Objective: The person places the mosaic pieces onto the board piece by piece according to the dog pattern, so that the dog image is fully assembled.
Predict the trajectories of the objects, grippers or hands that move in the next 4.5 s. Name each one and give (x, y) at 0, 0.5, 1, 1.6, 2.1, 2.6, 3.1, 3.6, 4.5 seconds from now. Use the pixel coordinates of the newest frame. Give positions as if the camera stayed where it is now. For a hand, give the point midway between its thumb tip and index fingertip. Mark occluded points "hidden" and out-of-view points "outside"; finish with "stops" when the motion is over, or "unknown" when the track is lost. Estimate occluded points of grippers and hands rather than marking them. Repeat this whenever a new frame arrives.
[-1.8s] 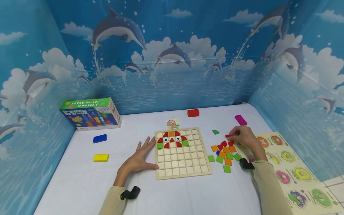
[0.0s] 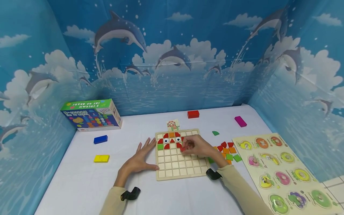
red quarter-circle tile: (183, 149) (173, 152) (164, 151) (163, 153) (162, 153) stops
right hand: (188, 151) (176, 155) (165, 155) (168, 154) (167, 153) (167, 154) (169, 150) (169, 150) (210, 144)

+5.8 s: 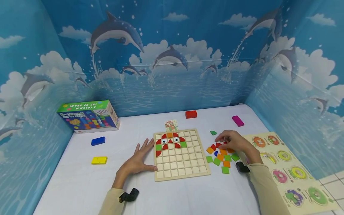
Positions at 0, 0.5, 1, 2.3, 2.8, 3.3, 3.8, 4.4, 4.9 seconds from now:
red quarter-circle tile: (219, 145) (217, 145) (207, 143) (175, 153) (169, 155) (167, 152) stops
right hand: (222, 144) (221, 145) (211, 144) (177, 149) (174, 151) (172, 149) (168, 152) (169, 156) (170, 154)

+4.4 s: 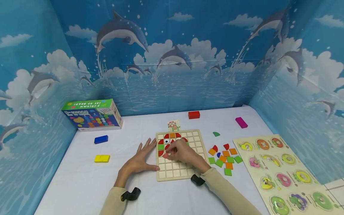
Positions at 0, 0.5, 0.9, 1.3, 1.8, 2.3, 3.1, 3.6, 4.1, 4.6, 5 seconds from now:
right hand: (171, 156) (173, 154) (173, 153) (173, 153) (184, 150) (174, 159) (172, 153) (171, 153) (179, 152) (211, 148) (214, 150)

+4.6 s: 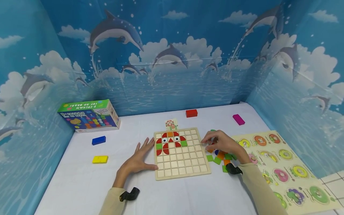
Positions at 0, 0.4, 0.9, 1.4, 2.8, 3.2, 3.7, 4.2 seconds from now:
orange square tile: (210, 150) (210, 150) (210, 150) (209, 149) (176, 152) (172, 151) stops
right hand: (208, 146) (212, 148) (214, 149) (214, 148) (182, 149) (177, 149) (177, 149) (188, 139)

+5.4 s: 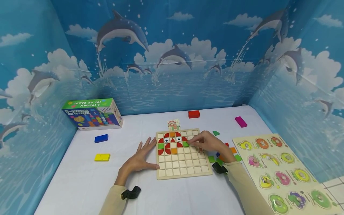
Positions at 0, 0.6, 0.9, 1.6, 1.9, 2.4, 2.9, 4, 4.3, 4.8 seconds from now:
red quarter-circle tile: (217, 147) (217, 147) (217, 147) (216, 147) (215, 145) (196, 148) (183, 149) (180, 150) stops
right hand: (195, 143) (206, 138) (218, 140) (220, 147) (218, 145) (201, 146) (189, 149) (187, 147) (186, 147) (198, 141)

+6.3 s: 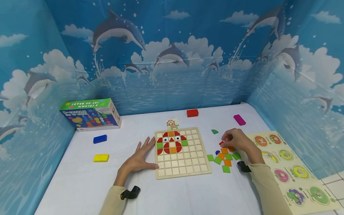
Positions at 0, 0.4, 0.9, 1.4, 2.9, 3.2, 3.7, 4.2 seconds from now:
red quarter-circle tile: (222, 143) (220, 142) (207, 142) (191, 148) (185, 148) stops
right hand: (226, 144) (224, 144) (211, 144) (196, 148) (193, 147) (206, 143) (213, 158) (213, 156)

